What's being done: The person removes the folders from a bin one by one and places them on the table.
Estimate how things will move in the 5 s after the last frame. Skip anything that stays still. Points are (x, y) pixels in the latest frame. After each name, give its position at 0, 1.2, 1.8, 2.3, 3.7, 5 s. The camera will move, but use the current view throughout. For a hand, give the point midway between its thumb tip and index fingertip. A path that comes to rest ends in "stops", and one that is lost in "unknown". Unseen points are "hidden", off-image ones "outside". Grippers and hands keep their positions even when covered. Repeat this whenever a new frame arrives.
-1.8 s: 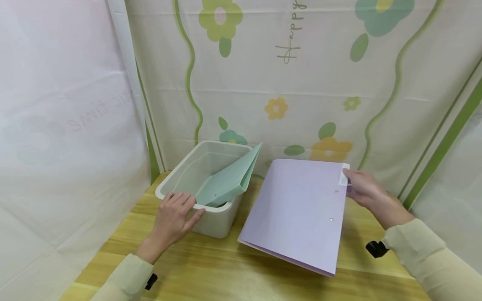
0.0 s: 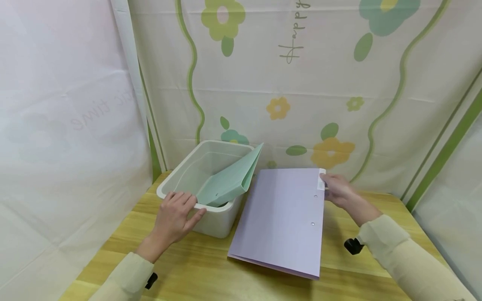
purple folder: (282, 218) (279, 222) (277, 224) stops
right hand: (319, 177) (312, 183) (311, 186) (310, 188) (304, 205) (299, 196)

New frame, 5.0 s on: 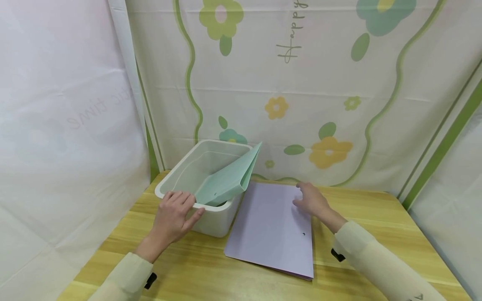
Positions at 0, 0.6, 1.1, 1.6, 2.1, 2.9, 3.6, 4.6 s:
right hand: (297, 195) (298, 188) (294, 189) (289, 188) (280, 187) (267, 186) (256, 185) (239, 181)

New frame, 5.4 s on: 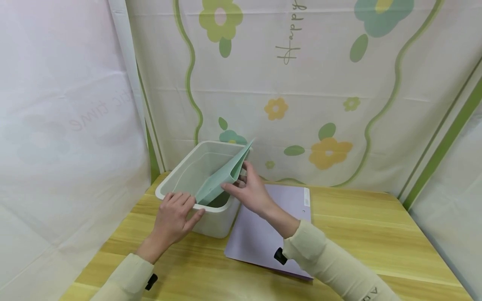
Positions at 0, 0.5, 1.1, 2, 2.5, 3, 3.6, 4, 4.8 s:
mint green folder: (223, 176) (222, 175) (220, 173) (217, 171) (216, 169) (216, 166) (220, 164) (222, 164) (224, 163)
right hand: (229, 172) (225, 168) (220, 166) (214, 164) (210, 163) (215, 165) (224, 160) (227, 158) (233, 158)

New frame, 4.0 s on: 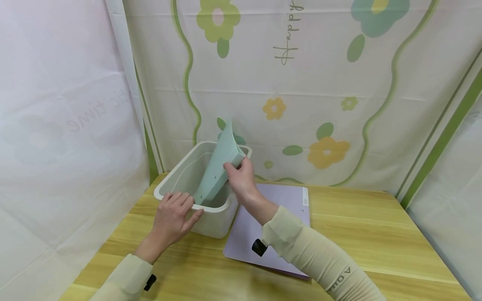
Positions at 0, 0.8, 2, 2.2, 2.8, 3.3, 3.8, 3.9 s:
mint green folder: (221, 164) (222, 163) (229, 162) (230, 161) (232, 161) (235, 159) (237, 157) (238, 157)
right hand: (226, 158) (231, 158) (244, 159) (246, 158) (251, 158) (256, 156) (261, 154) (263, 153)

